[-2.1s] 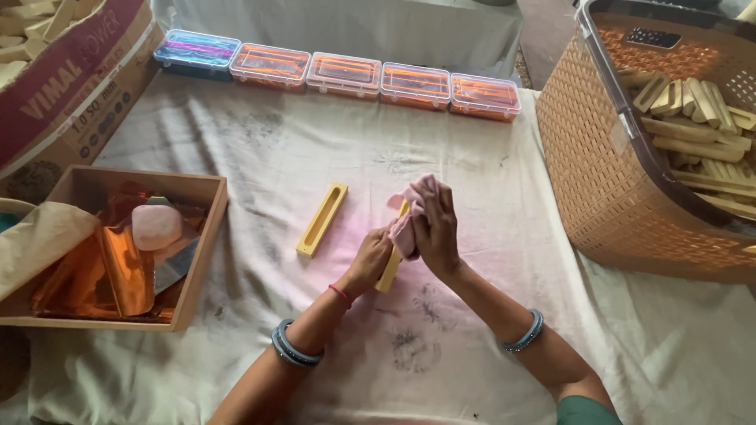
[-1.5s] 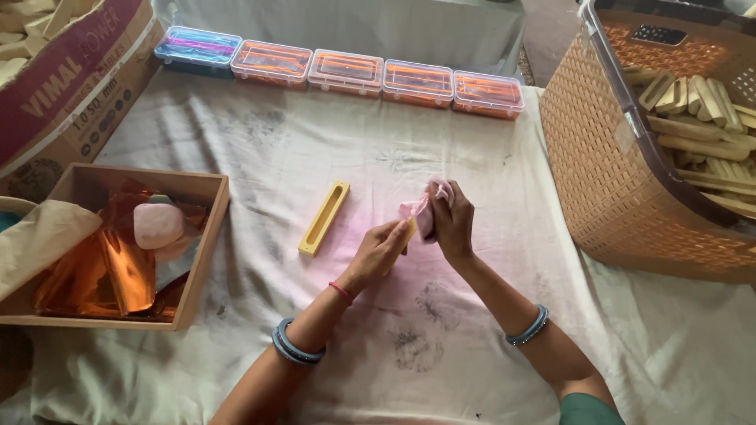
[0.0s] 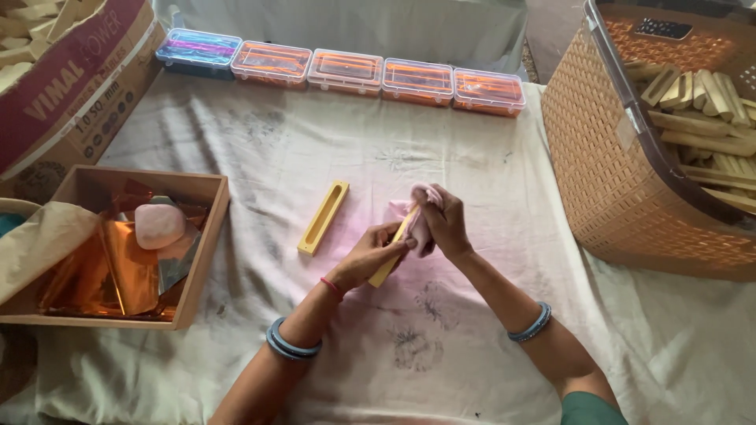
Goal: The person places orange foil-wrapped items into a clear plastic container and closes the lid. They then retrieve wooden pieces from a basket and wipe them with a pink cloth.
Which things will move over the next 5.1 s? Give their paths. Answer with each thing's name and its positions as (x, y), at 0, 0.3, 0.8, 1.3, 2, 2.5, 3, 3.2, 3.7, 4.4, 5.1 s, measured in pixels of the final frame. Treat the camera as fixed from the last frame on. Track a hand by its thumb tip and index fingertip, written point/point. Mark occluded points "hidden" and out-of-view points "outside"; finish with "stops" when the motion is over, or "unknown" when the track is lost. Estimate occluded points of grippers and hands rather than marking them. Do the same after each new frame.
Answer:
slotted wooden piece: (395, 246) (407, 229) (371, 207) (388, 224) (379, 215) (364, 210) (377, 219) (389, 239) (396, 221) (357, 205) (380, 220)
pink cloth: (421, 220) (426, 208) (382, 242) (418, 216) (390, 230) (379, 245) (379, 243) (413, 211) (416, 211) (372, 246) (390, 231)
left hand: (414, 242)/(418, 236) (400, 222)/(410, 232) (359, 199)/(377, 216) (381, 211)/(396, 226) (368, 203)/(382, 221) (350, 198)/(369, 207) (366, 206)/(384, 218) (390, 223)/(404, 227) (396, 222)/(403, 219) (344, 198)/(369, 197) (371, 205)/(392, 210)
right hand: (421, 194)/(417, 196) (437, 181)/(428, 191) (381, 242)/(370, 221) (409, 208)/(404, 208) (387, 248)/(375, 249) (379, 241)/(378, 225) (376, 241)/(369, 229) (408, 201)/(405, 190) (419, 193)/(414, 183) (368, 260)/(360, 221) (383, 225)/(374, 208)

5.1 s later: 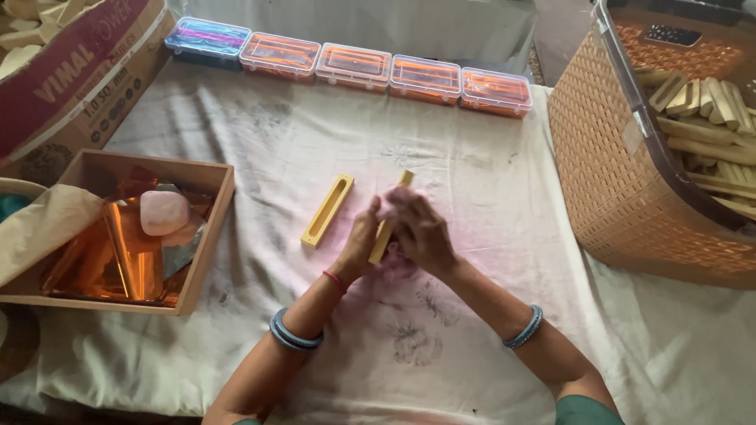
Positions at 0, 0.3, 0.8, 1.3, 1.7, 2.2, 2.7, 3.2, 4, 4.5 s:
slotted wooden piece: (390, 217) (413, 238) (379, 206) (392, 214) (393, 213) (398, 225) (406, 194) (456, 208) stops
slotted wooden piece: (327, 210) (327, 210) (327, 210) (327, 210) (327, 210) (327, 210) (327, 210) (327, 210) (393, 198) (377, 196)
pink cloth: (399, 228) (439, 224) (420, 229) (424, 197) (407, 239) (456, 209) (392, 315) (399, 310) (447, 203) (375, 230)
left hand: (381, 202)/(401, 208) (418, 236)/(427, 228) (364, 193)/(384, 205) (384, 200)/(400, 201) (388, 203)/(398, 198) (397, 211)/(405, 218) (411, 179)/(409, 167) (455, 186)/(457, 179) (376, 195)/(389, 208) (338, 192)/(384, 199)
right hand: (393, 222)/(385, 205) (435, 181)/(430, 191) (411, 269)/(406, 221) (422, 210)/(419, 189) (405, 255)/(388, 240) (451, 220)/(447, 204) (394, 327)/(388, 306) (403, 321)/(393, 303) (448, 201)/(450, 196) (374, 241)/(364, 219)

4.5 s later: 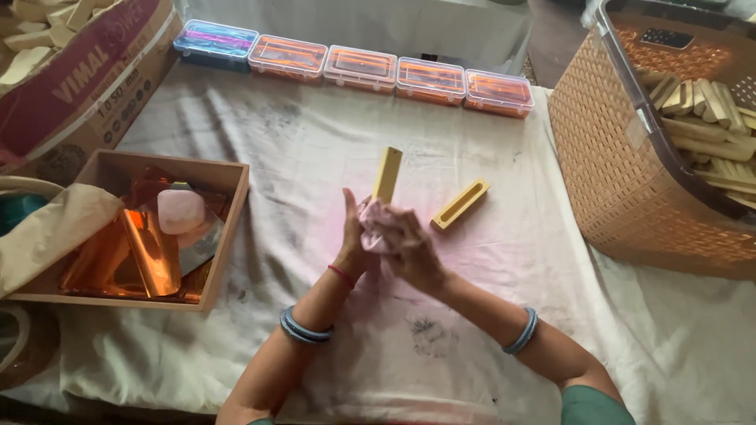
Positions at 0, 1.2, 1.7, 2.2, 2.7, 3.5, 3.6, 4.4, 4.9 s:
slotted wooden piece: (383, 192) (396, 199) (401, 207) (402, 214) (390, 210) (368, 193) (381, 194) (402, 205) (470, 186)
pink cloth: (382, 227) (400, 216) (418, 199) (447, 185) (403, 226) (395, 228) (382, 225) (578, 253) (578, 253)
left hand: (344, 189)/(390, 196) (380, 200)/(403, 208) (386, 202)/(403, 201) (403, 211)/(414, 219) (383, 201)/(399, 217) (355, 191)/(371, 184) (358, 193)/(383, 193) (392, 201)/(403, 202) (465, 201)/(461, 166)
right hand: (380, 238)/(370, 216) (394, 218)/(403, 209) (412, 200)/(410, 191) (435, 188)/(433, 181) (406, 225)/(396, 212) (381, 241)/(376, 226) (377, 236)/(375, 213) (506, 227)/(506, 202) (505, 184)/(509, 174)

